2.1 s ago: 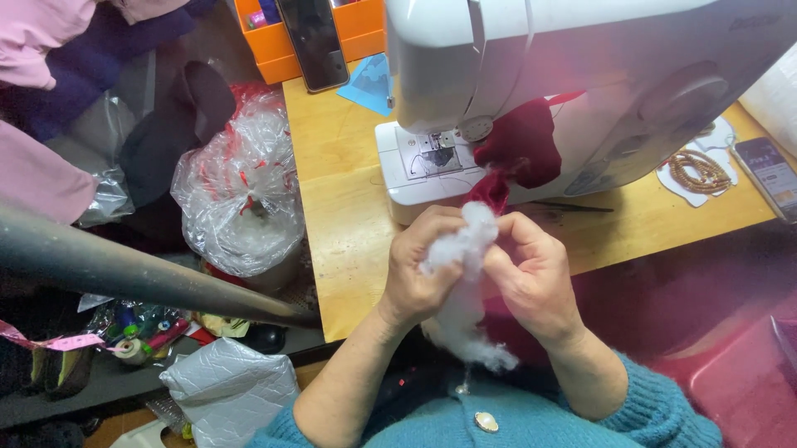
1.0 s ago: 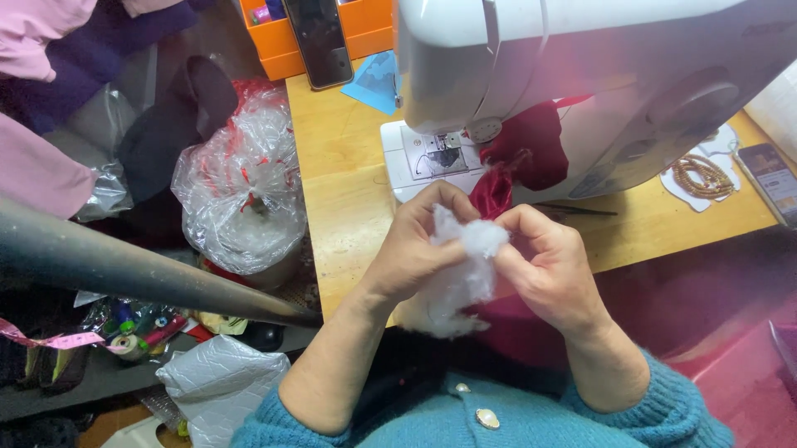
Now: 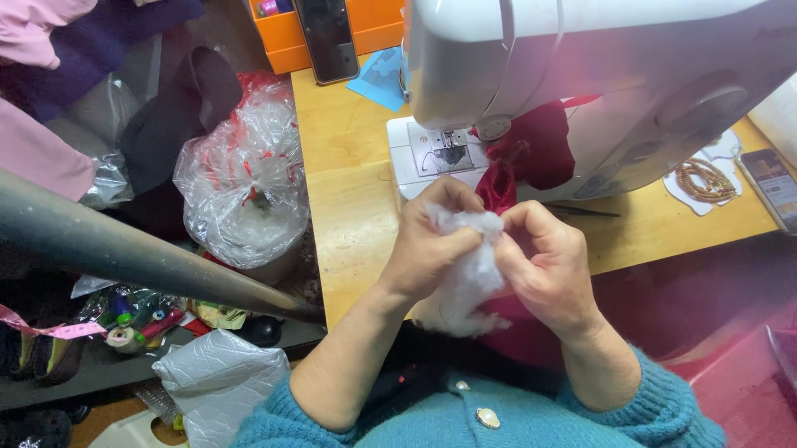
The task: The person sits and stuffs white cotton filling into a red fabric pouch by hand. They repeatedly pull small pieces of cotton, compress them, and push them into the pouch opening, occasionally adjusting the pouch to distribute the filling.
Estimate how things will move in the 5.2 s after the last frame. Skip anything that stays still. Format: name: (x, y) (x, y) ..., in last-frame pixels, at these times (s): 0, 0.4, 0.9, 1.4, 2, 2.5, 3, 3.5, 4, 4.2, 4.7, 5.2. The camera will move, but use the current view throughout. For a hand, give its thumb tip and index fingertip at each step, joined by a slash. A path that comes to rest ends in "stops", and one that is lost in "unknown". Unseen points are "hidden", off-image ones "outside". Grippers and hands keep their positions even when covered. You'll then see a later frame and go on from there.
white cotton filling wad: (464, 270) (465, 269) (455, 280) (456, 277) (456, 290) (456, 286) (439, 298) (454, 283) (459, 281) (443, 288) (474, 270) (447, 272)
left hand: (478, 234)/(478, 211) (476, 238)/(490, 229) (475, 223)/(481, 207) (463, 227)/(464, 184) (477, 231)/(473, 216) (467, 226)/(482, 211) (457, 240)/(456, 206) (465, 234)/(485, 225) (475, 228)/(479, 224) (462, 234)/(451, 205) (466, 248)/(497, 214) (457, 248)/(451, 194)
right hand: (498, 234)/(493, 238) (497, 227)/(494, 230) (486, 231)/(484, 237) (493, 218)/(494, 222) (486, 230)/(484, 233) (488, 226)/(487, 229) (481, 238)/(481, 246) (493, 229)/(494, 233) (491, 229)/(490, 233) (475, 241)/(475, 247) (491, 229)/(490, 232) (495, 228)/(494, 230)

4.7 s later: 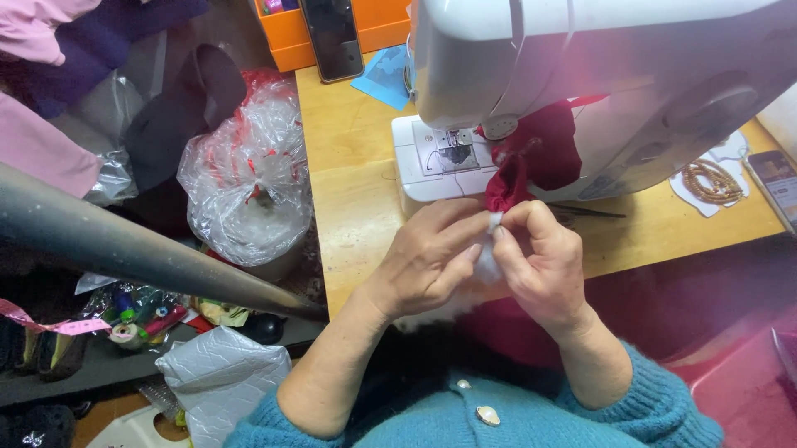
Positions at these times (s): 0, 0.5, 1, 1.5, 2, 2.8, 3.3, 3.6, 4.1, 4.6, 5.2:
red fabric pouch: (504, 193) (499, 192) (485, 197) (494, 190) (489, 197) (499, 188) (505, 188) (492, 194) (502, 188) (488, 195) (488, 195)
white cotton filling wad: (481, 269) (452, 271) (444, 295) (459, 276) (462, 283) (482, 264) (476, 268) (468, 268) (481, 264) (462, 283) (476, 266)
left hand: (472, 247)/(504, 213) (463, 246)/(458, 193) (470, 252)/(472, 222) (458, 222)/(460, 195) (481, 248)/(466, 226) (471, 231)/(488, 230) (489, 226)/(494, 223) (474, 228)/(475, 217) (464, 244)/(501, 216) (487, 239)/(480, 207) (465, 229)/(471, 218)
right hand: (497, 228)/(496, 231) (501, 227)/(499, 229) (485, 243)/(484, 246) (491, 234)/(489, 238) (487, 247)/(486, 248) (505, 232)/(501, 236) (498, 230)/(500, 238) (488, 236)/(488, 241) (499, 227)/(500, 229) (485, 241)/(491, 247) (479, 235)/(486, 241)

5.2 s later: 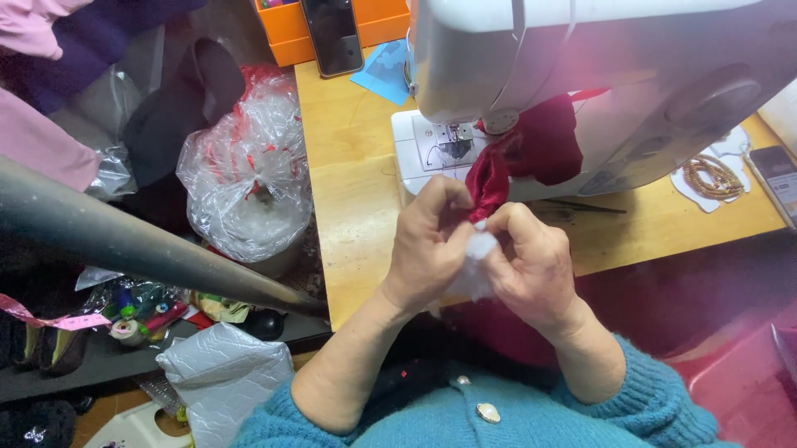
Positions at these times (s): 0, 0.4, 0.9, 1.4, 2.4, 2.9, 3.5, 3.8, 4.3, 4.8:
red fabric pouch: (487, 189) (490, 188) (478, 192) (472, 194) (490, 194) (473, 201) (482, 193) (484, 197) (501, 192) (486, 201)
white cotton filling wad: (474, 261) (474, 268) (467, 266) (461, 277) (454, 270) (454, 284) (452, 262) (450, 269) (469, 268) (455, 272)
left hand: (464, 224)/(470, 212) (475, 247)/(489, 226) (459, 228)/(455, 196) (478, 239)/(472, 233) (457, 222)/(464, 205) (461, 230)/(450, 215) (457, 246)/(460, 221) (458, 250)/(456, 220) (460, 259)/(480, 240) (469, 243)/(447, 221)
right hand: (477, 230)/(485, 236) (490, 224)/(488, 230) (484, 235)/(484, 242) (487, 229)/(490, 236) (481, 236)/(482, 240) (470, 241)/(473, 251) (493, 232)/(492, 231) (486, 247)/(482, 250) (496, 237)/(493, 242) (479, 249)/(479, 255)

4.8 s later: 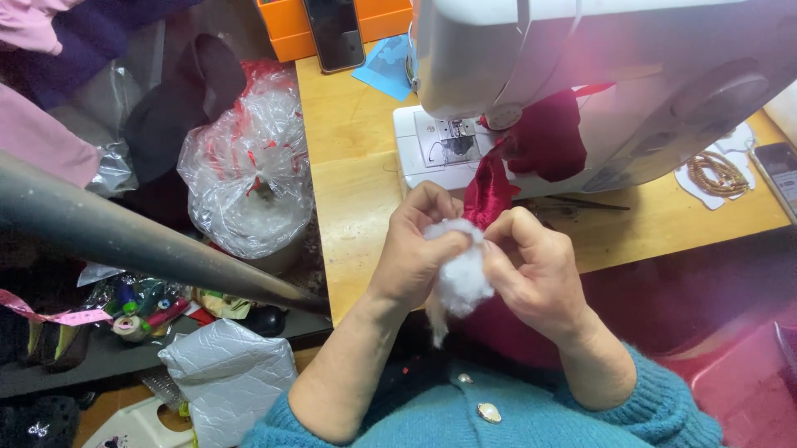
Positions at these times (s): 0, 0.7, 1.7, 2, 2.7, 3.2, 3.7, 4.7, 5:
red fabric pouch: (488, 197) (516, 181) (491, 192) (494, 198) (528, 226) (503, 190) stops
white cotton filling wad: (457, 269) (482, 267) (468, 263) (462, 266) (457, 238) (483, 260) (471, 267) (467, 267) (467, 261)
left hand: (471, 239)/(449, 217) (485, 242)/(515, 212) (476, 249)/(476, 227) (469, 245)/(465, 212) (479, 225)/(510, 206) (492, 235)/(482, 207) (490, 241)/(474, 198) (486, 234)/(471, 218) (481, 222)/(455, 205)
right hand: (481, 245)/(481, 252) (507, 223)/(506, 228) (488, 243)/(487, 248) (487, 250)/(485, 257) (473, 264)/(479, 271) (507, 232)/(504, 237) (495, 250)/(495, 252) (491, 238)/(494, 245) (492, 233)/(493, 243)

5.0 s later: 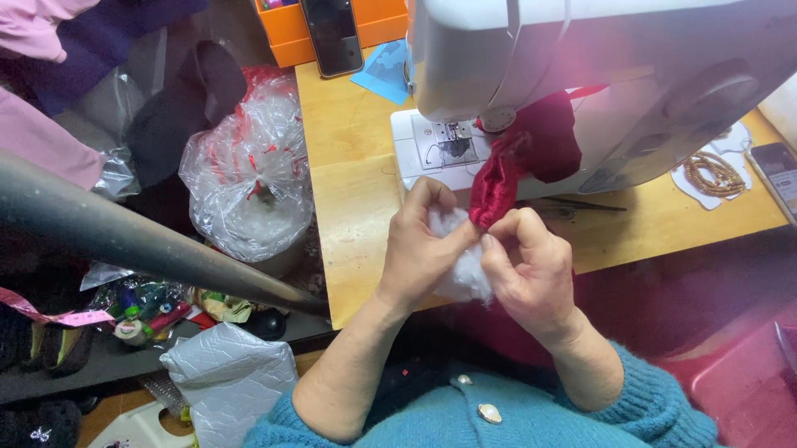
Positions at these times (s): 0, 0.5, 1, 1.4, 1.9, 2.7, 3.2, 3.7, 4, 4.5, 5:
red fabric pouch: (493, 195) (481, 195) (487, 196) (508, 188) (502, 197) (486, 195) (489, 193) (506, 192) (510, 186) (500, 187) (493, 193)
white cotton filling wad: (462, 261) (462, 274) (465, 266) (491, 262) (465, 269) (464, 272) (468, 273) (487, 270) (488, 271) (485, 259) (477, 266)
left hand: (476, 223)/(450, 207) (475, 248)/(467, 228) (465, 236)/(452, 213) (479, 242)/(503, 226) (472, 235)/(469, 221) (484, 238)/(473, 227) (484, 231)/(456, 217) (475, 245)/(497, 234) (473, 257)/(510, 220) (476, 240)/(488, 220) (484, 245)/(464, 200)
right hand: (486, 234)/(488, 243) (486, 243)/(487, 247) (484, 246)/(486, 253) (501, 230)/(501, 236) (486, 240)/(490, 252) (488, 240)/(489, 244) (492, 241)/(490, 247) (498, 238)/(500, 246) (508, 229)/(508, 235) (501, 235)/(497, 238) (502, 239)/(499, 247)

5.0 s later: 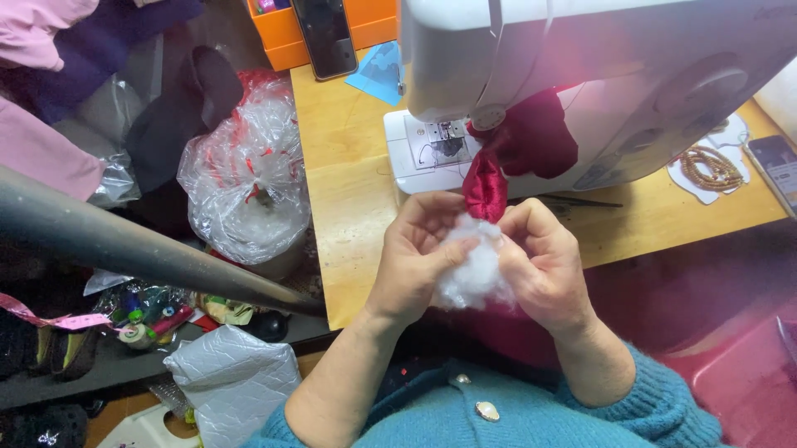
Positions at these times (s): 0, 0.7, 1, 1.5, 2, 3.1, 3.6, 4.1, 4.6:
red fabric pouch: (486, 192) (486, 195) (486, 194) (509, 182) (530, 174) (511, 188) (490, 209) (525, 191) (506, 238)
white cotton filling wad: (471, 265) (464, 268) (465, 266) (485, 244) (505, 217) (500, 271) (484, 279) (500, 278) (447, 270)
left hand: (477, 244)/(457, 200) (467, 254)/(462, 225) (468, 250)/(452, 219) (479, 240)/(496, 223) (507, 224)/(526, 217) (500, 228)/(509, 223) (492, 246)/(477, 234) (502, 266)/(525, 225) (458, 219)/(459, 221)
right hand: (495, 238)/(492, 245) (485, 246)/(484, 249) (486, 250)/(487, 254) (499, 230)/(499, 236) (514, 223)/(517, 233) (504, 237)/(504, 242) (500, 255)/(500, 260) (516, 235)/(515, 244) (557, 207)/(575, 187)

